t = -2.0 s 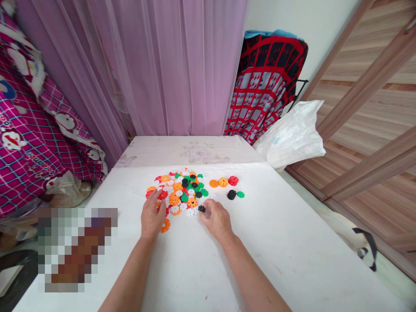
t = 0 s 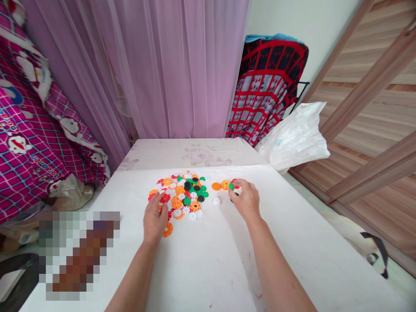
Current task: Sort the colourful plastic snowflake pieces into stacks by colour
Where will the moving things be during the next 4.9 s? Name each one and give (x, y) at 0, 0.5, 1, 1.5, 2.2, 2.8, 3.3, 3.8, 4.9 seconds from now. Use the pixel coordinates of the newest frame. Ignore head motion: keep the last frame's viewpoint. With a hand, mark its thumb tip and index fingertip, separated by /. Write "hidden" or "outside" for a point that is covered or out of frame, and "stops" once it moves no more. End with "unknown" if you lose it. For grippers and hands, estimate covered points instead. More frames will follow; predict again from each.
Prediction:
green snowflake piece: (231, 186) (243, 196) (244, 198) (230, 211) (226, 209) (227, 208) (227, 208) (227, 208) hidden
green snowflake piece: (243, 198) (243, 198) (244, 200) (231, 212) (227, 210) (227, 209) hidden hidden hidden
green snowflake piece: (187, 201) (187, 201) (187, 201) (187, 201) (187, 201) (187, 201) (187, 201) (186, 201) (227, 207)
right hand: (232, 190)/(232, 184) (246, 198)/(246, 191) (244, 200)/(243, 193) (233, 213)/(232, 205) (229, 213)/(228, 209) (228, 211)/(228, 207) (200, 208)/(197, 207) (188, 203)/(187, 197) (229, 211)/(230, 205)

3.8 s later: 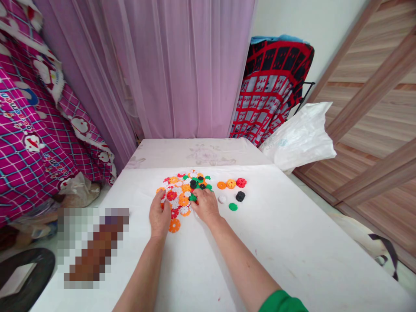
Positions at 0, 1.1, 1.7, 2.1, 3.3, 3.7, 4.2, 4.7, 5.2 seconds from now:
green snowflake piece: (192, 198) (233, 206) hidden hidden hidden hidden hidden hidden hidden
green snowflake piece: hidden (211, 192) (212, 193) (215, 190) hidden hidden (233, 207) hidden hidden
green snowflake piece: hidden hidden hidden hidden (209, 187) (209, 187) (233, 193) (233, 205) (233, 205)
right hand: (194, 200)/(193, 194) (234, 209)/(236, 203) (214, 195)/(212, 191) (217, 193)/(216, 186) (227, 197)/(223, 194) (212, 190)/(210, 185) (233, 198)/(233, 191) (237, 208)/(236, 202) (227, 202)/(224, 197)

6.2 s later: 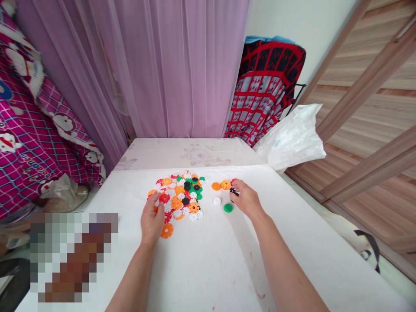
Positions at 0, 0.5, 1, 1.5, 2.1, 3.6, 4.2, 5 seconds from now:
orange snowflake piece: (195, 207) (194, 207) (194, 207) (207, 192) (220, 183) (216, 186) stops
white snowflake piece: hidden hidden hidden hidden (193, 205) (196, 203) (217, 199) (217, 201)
right hand: (232, 193)/(230, 185) (237, 195)/(234, 186) (198, 208)/(200, 202) (207, 196)/(209, 189) (220, 186)/(221, 180) (198, 205)/(197, 200) (220, 203)/(218, 199) (205, 218)/(200, 212)

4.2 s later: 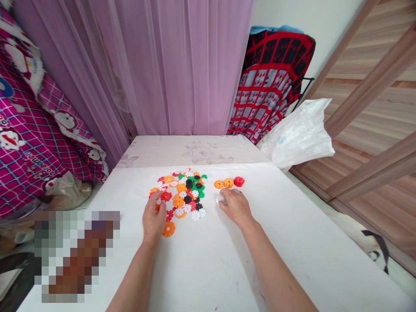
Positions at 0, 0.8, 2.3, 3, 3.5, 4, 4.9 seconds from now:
white snowflake piece: (196, 215) (196, 215) (196, 215) (196, 216) (222, 196) (226, 197) (219, 198)
right hand: (223, 202)/(220, 197) (207, 216)/(202, 210) (205, 214)/(200, 215) (198, 219)/(197, 211) (221, 199)/(223, 189) (225, 200)/(226, 191) (219, 201)/(221, 194)

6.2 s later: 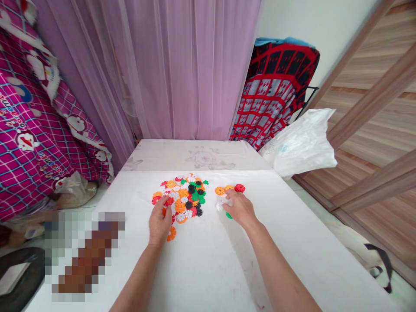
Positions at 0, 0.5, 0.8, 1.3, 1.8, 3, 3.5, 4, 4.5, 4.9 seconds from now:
black snowflake piece: (188, 205) (188, 205) (188, 205) (189, 204) (214, 200) (237, 203) stops
right hand: (226, 205)/(224, 195) (223, 206)/(220, 197) (207, 208)/(203, 206) (190, 208)/(188, 203) (215, 203)/(215, 193) (243, 202)/(241, 195) (238, 203)/(233, 195) (226, 201)/(221, 197) (180, 210)/(183, 203) (179, 205)/(181, 198)

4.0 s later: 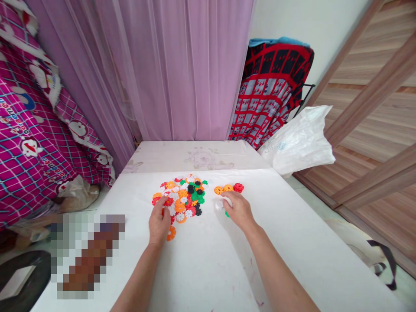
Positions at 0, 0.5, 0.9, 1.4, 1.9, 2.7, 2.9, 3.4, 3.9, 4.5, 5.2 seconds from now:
orange snowflake piece: (180, 206) (181, 206) (179, 203) (212, 189) (219, 190) (219, 190) (219, 190) (219, 190) hidden hidden hidden
orange snowflake piece: hidden hidden hidden (181, 206) (181, 206) (181, 206) (181, 206) (198, 195) (221, 189) stops
left hand: (166, 208)/(167, 199) (163, 208)/(166, 198) (164, 208)/(167, 199) (165, 209)/(167, 199) (166, 208)/(167, 199) (162, 208)/(166, 199) (162, 208)/(166, 198) (164, 209)/(166, 199) (164, 208)/(166, 199) (164, 209)/(166, 199) (187, 226)/(182, 208)
right hand: (225, 201)/(220, 197) (180, 210)/(182, 204) (178, 206)/(181, 199) (213, 194)/(212, 182) (223, 192)/(219, 182) (189, 209)/(187, 207) (181, 211)/(181, 206) (198, 199)/(197, 187) (223, 193)/(220, 182) (219, 193)/(215, 189) (200, 220)/(195, 214)

